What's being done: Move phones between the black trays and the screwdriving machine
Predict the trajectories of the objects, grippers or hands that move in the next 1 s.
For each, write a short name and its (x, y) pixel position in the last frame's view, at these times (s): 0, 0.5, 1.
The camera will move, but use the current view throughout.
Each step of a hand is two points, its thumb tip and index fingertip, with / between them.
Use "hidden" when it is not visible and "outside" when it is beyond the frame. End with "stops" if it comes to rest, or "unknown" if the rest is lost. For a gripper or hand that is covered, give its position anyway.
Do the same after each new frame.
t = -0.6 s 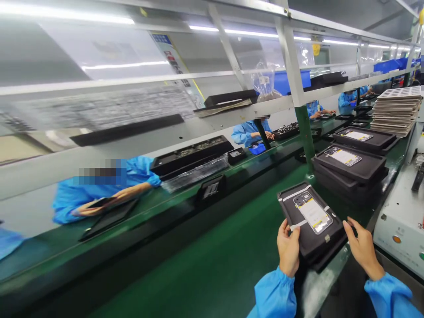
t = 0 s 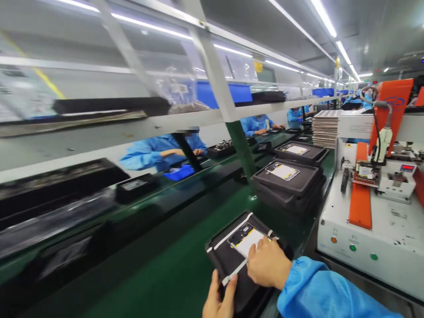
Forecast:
opened phone with white battery: (249, 242) (254, 246) (260, 251)
right hand: (246, 266)/(252, 250) (254, 239)/(259, 238) (285, 296)/(285, 267)

